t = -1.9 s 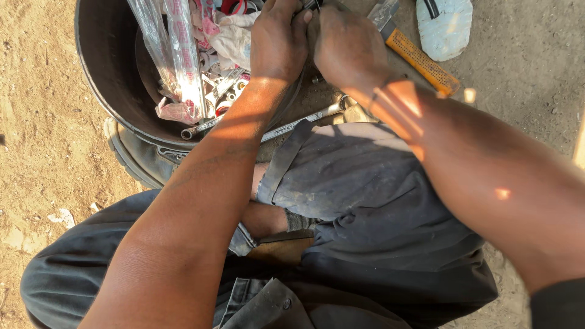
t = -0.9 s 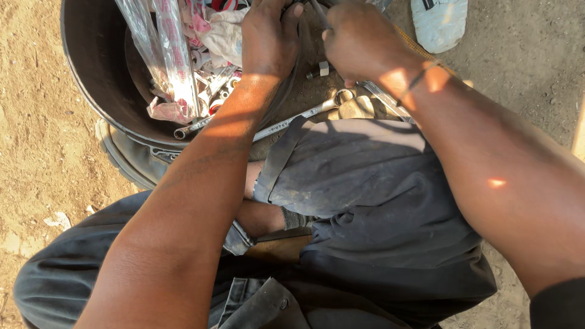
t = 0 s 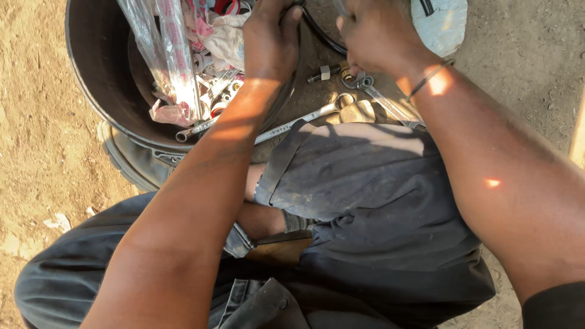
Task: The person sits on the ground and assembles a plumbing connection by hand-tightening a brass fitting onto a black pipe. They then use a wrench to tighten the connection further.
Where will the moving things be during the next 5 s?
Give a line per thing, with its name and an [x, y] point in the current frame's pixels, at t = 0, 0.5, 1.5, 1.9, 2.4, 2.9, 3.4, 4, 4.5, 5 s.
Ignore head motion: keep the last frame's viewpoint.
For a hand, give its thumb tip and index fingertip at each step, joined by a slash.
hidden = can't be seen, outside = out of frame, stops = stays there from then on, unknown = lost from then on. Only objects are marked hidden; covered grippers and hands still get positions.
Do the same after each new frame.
short black pipe with brass elbow: [292, 5] [264, 81] [243, 57] [236, 56] [189, 44] [209, 56] [197, 40] [167, 47] [237, 74] [249, 51]
long curved black hose: [322, 35] [322, 35] [324, 39] [326, 39] outside outside outside [226, 44] hidden hidden
hacksaw blade piece: [340, 8] [327, 0] [350, 57] hidden hidden hidden hidden hidden hidden hidden
left hand: [294, 9]/[289, 1] [256, 52]/[272, 59] [223, 34]/[249, 30] [211, 26]/[230, 23] [162, 5]/[187, 12] [200, 22]/[212, 31] [192, 15]/[202, 23] [158, 10]/outside [233, 41]/[240, 37] [251, 47]/[257, 43]
right hand: [340, 18]/[347, 34] [343, 21]/[349, 29] [371, 61]/[378, 53] [374, 64]/[382, 52] [367, 6]/outside outside outside [278, 22]/[276, 4] [259, 47]/[251, 28] [271, 17]/[271, 7]

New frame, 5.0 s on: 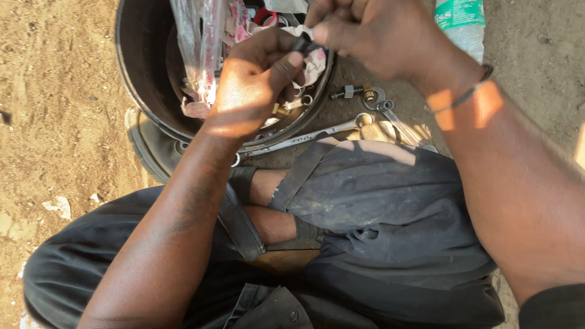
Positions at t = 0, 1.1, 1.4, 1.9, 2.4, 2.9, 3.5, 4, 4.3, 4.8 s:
short black pipe with brass elbow: [294, 59] hidden hidden hidden hidden hidden [253, 72] [259, 60] stops
silver hex nut: hidden hidden hidden hidden hidden hidden [289, 49] [305, 52] [324, 32] [349, 20]
left hand: [298, 56]/[301, 54] [256, 85]/[256, 81] [258, 91]/[264, 83] [260, 93]/[264, 83] [262, 92]/[262, 83] [257, 83]/[253, 80] [279, 53]/[276, 53] [261, 66]/[259, 64] [260, 85]/[261, 83] [272, 69]/[264, 64]
right hand: [323, 30]/[323, 22] [389, 57]/[395, 55] [384, 54]/[390, 54] [381, 51]/[388, 51] [381, 51]/[388, 50] [375, 44]/[383, 45] [284, 15]/[267, 49] [292, 34]/[292, 41] [317, 13]/[309, 24] outside/[329, 15]

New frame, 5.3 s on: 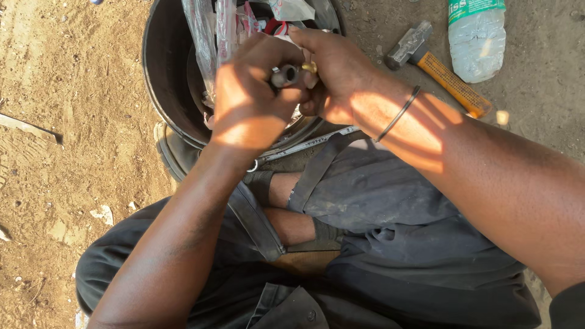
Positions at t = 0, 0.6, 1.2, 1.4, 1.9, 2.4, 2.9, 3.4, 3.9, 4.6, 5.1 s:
short black pipe with brass elbow: [288, 76] [291, 82] [278, 73] [262, 65] [273, 80] [285, 81] [282, 66] [281, 68] [289, 69] [287, 70] [283, 72]
silver hex nut: [279, 78] [302, 78] [290, 67] [278, 62] [298, 48] [300, 62] [278, 68] [269, 78] hidden hidden hidden
brass tube insert: [310, 67] [315, 77] [302, 79] [298, 80] [318, 58] [333, 78] [314, 75] [323, 55] hidden hidden hidden
grey sealing ring: hidden hidden hidden [303, 95] [323, 73] [320, 82] [317, 90] [321, 68] [315, 55] [307, 62] [303, 63]
left hand: [299, 81]/[297, 59] [304, 93]/[296, 57] [296, 85]/[289, 51] [286, 77]/[276, 55] [277, 87]/[286, 76] [292, 94]/[289, 78] [291, 78]/[284, 56] [297, 79]/[289, 66] [297, 77]/[296, 82] [294, 77]/[290, 77] [292, 77]/[288, 76]
right hand: [294, 33]/[288, 54] [295, 20]/[280, 50] [287, 28]/[283, 57] [285, 40]/[279, 64] [303, 41]/[304, 46] [300, 66]/[307, 64] [302, 48]/[296, 65] [326, 60]/[309, 51] [313, 39]/[311, 46] [313, 56]/[305, 51] [307, 54]/[302, 56]

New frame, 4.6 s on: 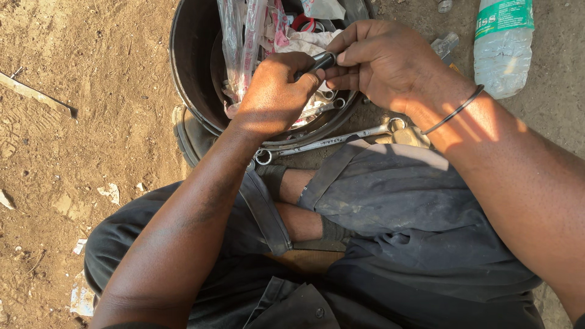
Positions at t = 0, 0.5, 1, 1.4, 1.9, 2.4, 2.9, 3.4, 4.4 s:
short black pipe with brass elbow: [314, 66] [311, 67] [316, 65] [318, 67] [319, 72] [316, 72] [318, 78] [318, 77] [308, 75]
brass tube insert: hidden hidden hidden hidden hidden [356, 71] [357, 76] [358, 80] [336, 62]
grey sealing ring: [335, 59] [332, 59] [331, 59] [330, 61] [330, 63] [329, 66] [330, 70] [331, 74] [326, 68]
left hand: [321, 73]/[316, 73] [320, 72]/[315, 72] [318, 77]/[306, 74] [319, 78]/[308, 72] [323, 82]/[312, 78] [323, 82]/[317, 76] [324, 87]/[315, 82] [322, 86]/[315, 81] [317, 79]/[314, 72]
right hand: [342, 54]/[335, 49] [338, 51]/[332, 53] [334, 49]/[336, 62] [331, 55]/[336, 59] [325, 59]/[330, 73] [333, 42]/[336, 68] [325, 68]/[334, 81] [334, 53]/[344, 80] [342, 54]/[341, 55]

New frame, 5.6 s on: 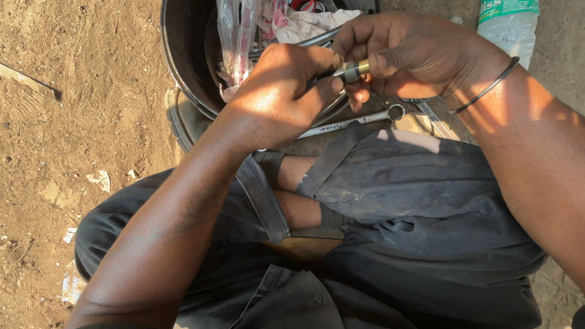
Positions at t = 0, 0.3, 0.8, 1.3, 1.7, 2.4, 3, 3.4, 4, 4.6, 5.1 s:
short black pipe with brass elbow: [326, 77] [329, 78] [330, 79] [420, 174] [427, 209] [368, 204] [366, 203] [371, 201] [372, 198] [331, 146] [320, 140]
silver hex nut: hidden hidden hidden hidden hidden hidden hidden hidden hidden [309, 148] [319, 140]
brass tube insert: [363, 67] [365, 69] [365, 69] [457, 180] [463, 212] [402, 206] [396, 203] [399, 202] [398, 198] [365, 142] [358, 117]
grey sealing ring: [351, 71] [352, 74] [353, 74] [441, 177] [450, 212] [392, 205] [388, 202] [392, 202] [392, 198] [359, 143] [351, 121]
left hand: [340, 84]/[341, 75] [344, 86]/[345, 81] [347, 92]/[344, 91] [428, 183]/[435, 167] [432, 221]/[411, 218] [368, 213]/[359, 217] [372, 209]/[362, 212] [376, 208]/[361, 216] [378, 201]/[366, 203] [342, 154]/[336, 148] [320, 140]/[341, 129]
right hand: [373, 65]/[336, 63] [374, 69]/[340, 64] [367, 53]/[332, 52] [419, 80]/[387, 113] [444, 115]/[402, 149] [396, 115]/[359, 165] [395, 119]/[355, 167] [403, 117]/[359, 167] [397, 108]/[359, 154] [361, 159]/[358, 140] [448, 85]/[440, 73]

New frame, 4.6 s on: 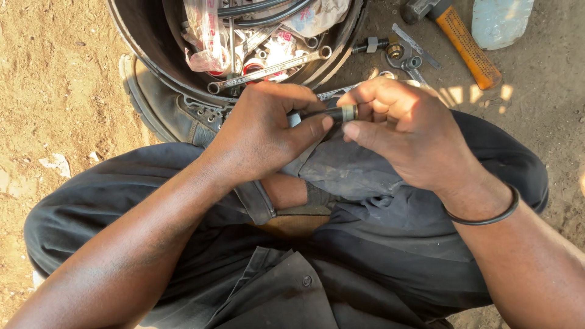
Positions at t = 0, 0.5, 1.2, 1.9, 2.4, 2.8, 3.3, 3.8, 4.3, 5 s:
short black pipe with brass elbow: [318, 117] [306, 111] [316, 108] [296, 75] [257, 26] [285, 31] [278, 44] [272, 65] [272, 69] [269, 73]
silver hex nut: [294, 120] [305, 111] [313, 107] [300, 69] [256, 19] [277, 38] [280, 44] [288, 59] [293, 62] [290, 67]
brass tube insert: [356, 112] [347, 84] [357, 74] [338, 19] hidden hidden hidden hidden hidden hidden
grey sealing ring: [348, 113] [340, 88] [352, 78] [332, 26] outside [315, 15] [312, 28] [303, 49] hidden hidden
threaded steel connector: [413, 63] [413, 63] [425, 53] [399, 41] outside outside [323, 21] [319, 44] [312, 56] [308, 63]
left hand: [330, 126]/[323, 120] [306, 110]/[328, 97] [317, 110]/[333, 99] [296, 64]/[323, 52] [258, 27]/outside [289, 54]/[285, 33] [290, 61]/[278, 51] [296, 81]/[289, 39] [285, 65]/[286, 48] [292, 82]/[277, 49]
right hand: [351, 131]/[347, 109] [448, 44]/[440, 30] [429, 60]/[428, 48] [415, 46]/[382, 30] outside outside [334, 6]/[325, 20] [322, 39]/[319, 46] [317, 53]/[312, 58] [315, 59]/[312, 64]

